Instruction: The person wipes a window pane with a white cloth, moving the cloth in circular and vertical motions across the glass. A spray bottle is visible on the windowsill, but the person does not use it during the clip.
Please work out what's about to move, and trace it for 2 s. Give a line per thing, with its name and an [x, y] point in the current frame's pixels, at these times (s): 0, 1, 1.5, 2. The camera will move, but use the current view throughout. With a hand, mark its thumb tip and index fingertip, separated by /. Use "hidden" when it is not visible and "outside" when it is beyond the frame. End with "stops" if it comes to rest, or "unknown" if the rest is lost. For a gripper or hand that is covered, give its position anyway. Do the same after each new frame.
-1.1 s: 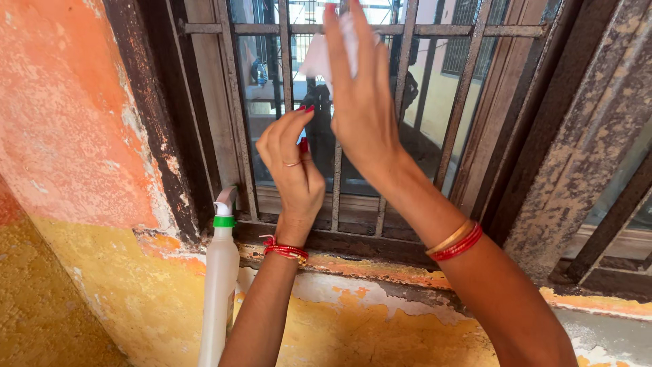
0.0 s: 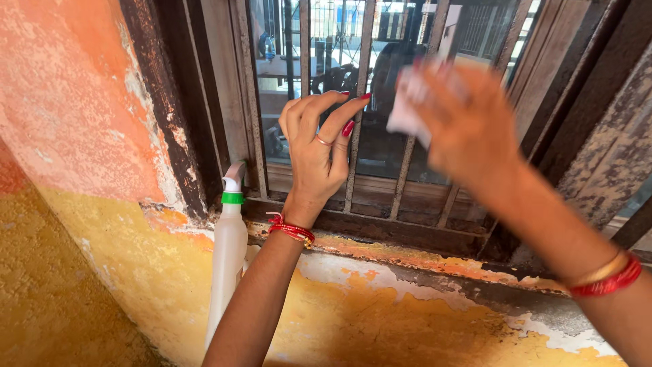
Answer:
white cloth: [416, 104] [390, 208] [422, 104] [497, 43]
left hand: [349, 124]/[363, 101] [351, 125]/[364, 101] [364, 131]/[371, 103] [370, 130]/[373, 99]
right hand: [409, 109]/[399, 86] [391, 217]/[375, 203] [439, 108]/[414, 86] [494, 57]/[491, 18]

